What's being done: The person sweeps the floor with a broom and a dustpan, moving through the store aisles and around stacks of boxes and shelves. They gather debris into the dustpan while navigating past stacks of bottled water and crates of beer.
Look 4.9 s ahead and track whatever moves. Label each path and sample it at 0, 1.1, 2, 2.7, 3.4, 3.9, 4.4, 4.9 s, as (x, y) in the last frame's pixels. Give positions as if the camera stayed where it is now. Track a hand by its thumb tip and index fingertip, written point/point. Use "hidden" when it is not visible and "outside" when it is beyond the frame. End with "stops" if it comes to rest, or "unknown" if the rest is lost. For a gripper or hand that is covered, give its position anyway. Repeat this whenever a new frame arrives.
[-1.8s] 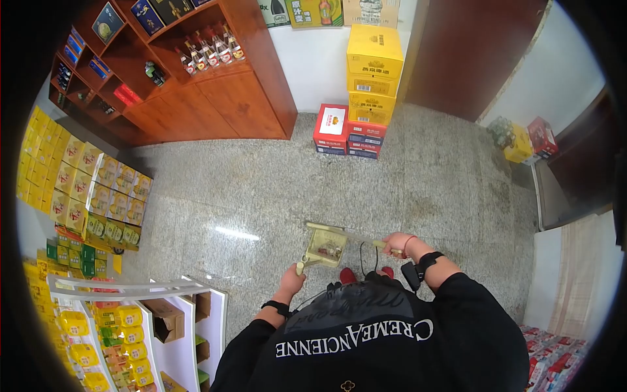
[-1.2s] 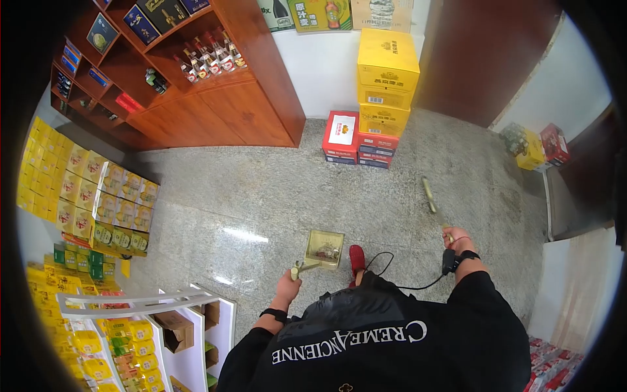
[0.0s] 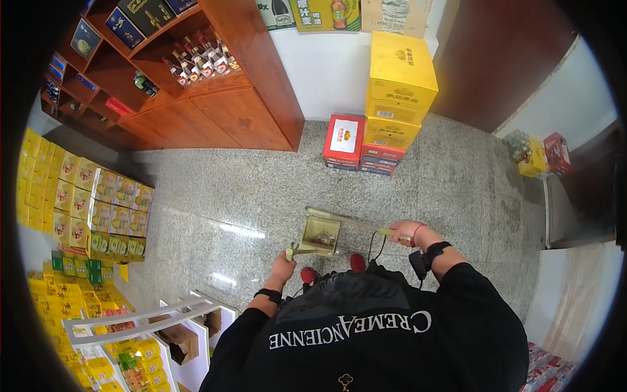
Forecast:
pale green long-handled dustpan: (320, 235) (246, 237) (236, 206) (236, 173) (225, 182) (206, 202) (183, 221) (177, 225)
pale green broom: (355, 221) (298, 218) (287, 161) (286, 119) (264, 165) (215, 198) (241, 187) (192, 207)
left hand: (293, 261)/(288, 255) (224, 260)/(222, 255) (210, 233)/(210, 231) (208, 206)/(205, 204) (200, 211)/(199, 207) (187, 221)/(187, 216) (168, 241)/(167, 239) (167, 246)/(166, 244)
right hand: (393, 241)/(387, 236) (309, 245)/(312, 243) (296, 177)/(298, 175) (287, 131)/(290, 131) (266, 187)/(271, 182) (221, 219)/(230, 210) (239, 197)/(239, 199) (199, 217)/(202, 215)

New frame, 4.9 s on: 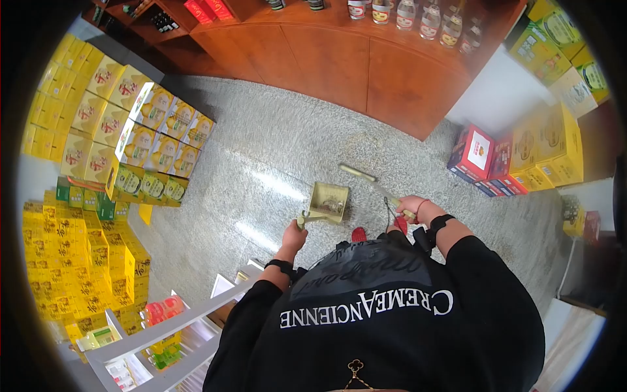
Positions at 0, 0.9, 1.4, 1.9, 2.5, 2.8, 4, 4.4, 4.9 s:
pale green long-handled dustpan: (328, 203) (296, 176) (279, 162) (246, 176) (229, 184) (232, 180) (230, 132) (209, 137) (180, 147)
pale green broom: (381, 190) (459, 190) (417, 169) (309, 134) (246, 167) (269, 153) (266, 108) (214, 127) (227, 113)
left hand: (305, 230)/(299, 225) (281, 204)/(276, 201) (267, 191)/(262, 190) (238, 199)/(236, 197) (222, 205)/(220, 200) (219, 202)/(217, 198) (204, 154)/(203, 152) (191, 152)/(192, 149) (171, 162)/(172, 160)
right hand: (397, 210)/(398, 207) (468, 196)/(470, 199) (410, 157)/(412, 159) (310, 147)/(313, 146) (267, 162)/(270, 161) (295, 162)/(299, 159) (265, 124)/(268, 123) (222, 135)/(225, 135) (232, 118)/(236, 119)

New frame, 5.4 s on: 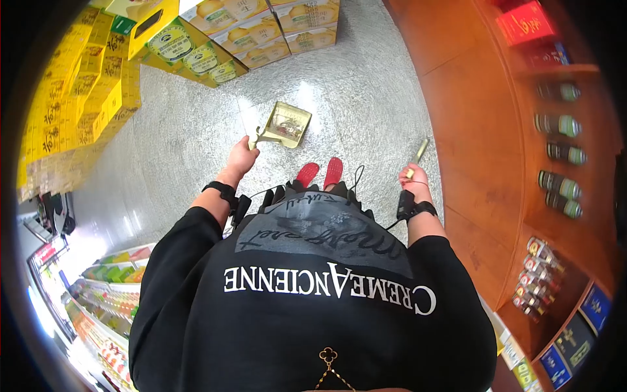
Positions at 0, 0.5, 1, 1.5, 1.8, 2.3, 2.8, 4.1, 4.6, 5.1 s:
pale green long-handled dustpan: (287, 124) (285, 129) (274, 123) (263, 117) (261, 108) (270, 111) (252, 124) (186, 212) (183, 208) (163, 182)
pale green broom: (415, 163) (354, 106) (325, 109) (412, 76) (406, 61) (355, 51) (286, 86) (180, 168) (162, 172) (138, 98)
right hand: (409, 162)/(411, 168) (361, 138)/(362, 133) (369, 128)/(363, 121) (422, 83)/(424, 87) (408, 65)/(411, 68) (387, 69)/(383, 66) (332, 70)/(326, 69) (195, 160)/(197, 157) (160, 143)/(166, 141) (142, 97)/(144, 96)

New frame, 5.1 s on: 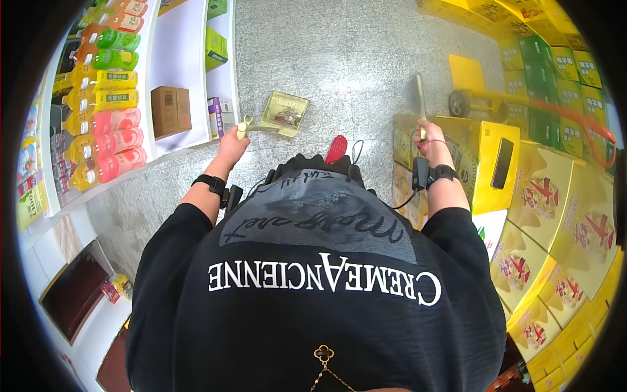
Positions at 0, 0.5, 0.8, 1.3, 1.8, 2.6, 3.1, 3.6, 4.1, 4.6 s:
pale green long-handled dustpan: (284, 114) (320, 96) (337, 84) (349, 70) (336, 21) outside outside (430, 9) outside outside
pale green broom: (422, 111) (405, 96) (398, 103) (427, 94) (423, 60) (409, 10) (483, 49) (460, 20) (495, 31) (483, 22)
left hand: (245, 139)/(243, 131) (283, 116)/(279, 108) (311, 97)/(307, 87) (325, 77)/(322, 68) (306, 30)/(305, 24) outside outside outside outside outside
right hand: (418, 121)/(419, 122) (403, 123)/(404, 121) (418, 136)/(415, 123) (448, 133)/(446, 128) (423, 68)/(422, 72) (441, 40)/(436, 41) (476, 51)/(479, 55) (477, 45)/(470, 42) (505, 54)/(502, 56) (483, 33)/(484, 35)

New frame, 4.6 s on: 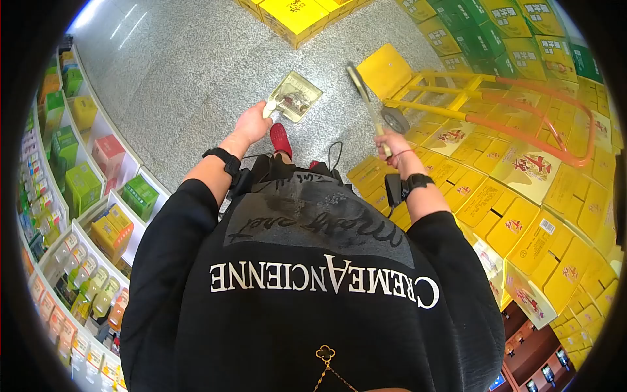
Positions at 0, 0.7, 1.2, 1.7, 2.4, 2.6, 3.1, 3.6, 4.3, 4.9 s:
pale green long-handled dustpan: (294, 97) (294, 78) (334, 55) (365, 44) (363, 34) (352, 35) (325, 48) (301, 66) (224, 157) (224, 209)
pale green broom: (369, 107) (377, 91) (432, 65) (426, 61) (458, 41) (445, 26) (407, 25) (362, 52) (272, 58) (220, 146)
left hand: (268, 119)/(266, 109) (259, 98)/(258, 88) (289, 74)/(285, 65) (324, 60)/(318, 55) (325, 65)/(316, 60) (319, 73)/(309, 69) (296, 90)/(285, 87) (276, 111)/(267, 105) (229, 202)/(221, 199) (242, 242)/(236, 242)
right hand: (377, 136)/(380, 132) (405, 135)/(405, 124) (429, 88)/(430, 87) (457, 99)/(447, 90) (457, 43)/(460, 45) (441, 30)/(444, 32) (419, 54)/(414, 47) (397, 84)/(384, 73) (308, 61)/(304, 54) (250, 138)/(246, 134)

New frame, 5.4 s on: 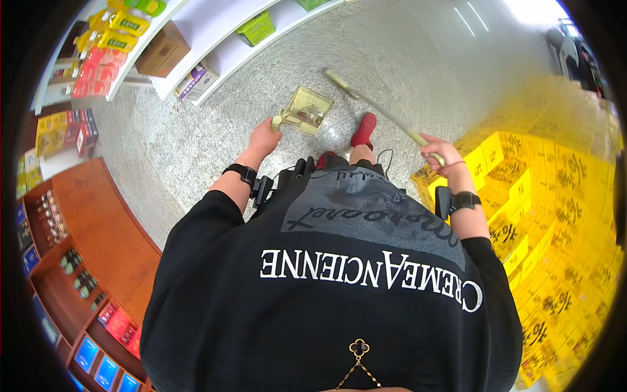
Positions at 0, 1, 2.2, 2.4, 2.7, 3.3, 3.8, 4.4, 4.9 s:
pale green long-handled dustpan: (308, 111) (315, 48) (308, 16) (310, 6) outside outside outside (443, 10) (459, 19)
pale green broom: (380, 110) (400, 29) (449, 20) (436, 17) outside outside (488, 66) (495, 63) (490, 41)
left hand: (278, 132)/(274, 122) (294, 84)/(288, 85) (286, 40)/(278, 39) (285, 29)/(278, 29) (287, 17)/(282, 16) (293, 9)/(289, 9) outside outside outside
right hand: (423, 150)/(418, 136) (415, 55)/(414, 53) (450, 26)/(451, 28) (436, 18)/(439, 20) (405, 17)/(404, 16) (435, 21)/(424, 20) (498, 87)/(494, 91) (489, 70)/(490, 72) (503, 64)/(496, 62)

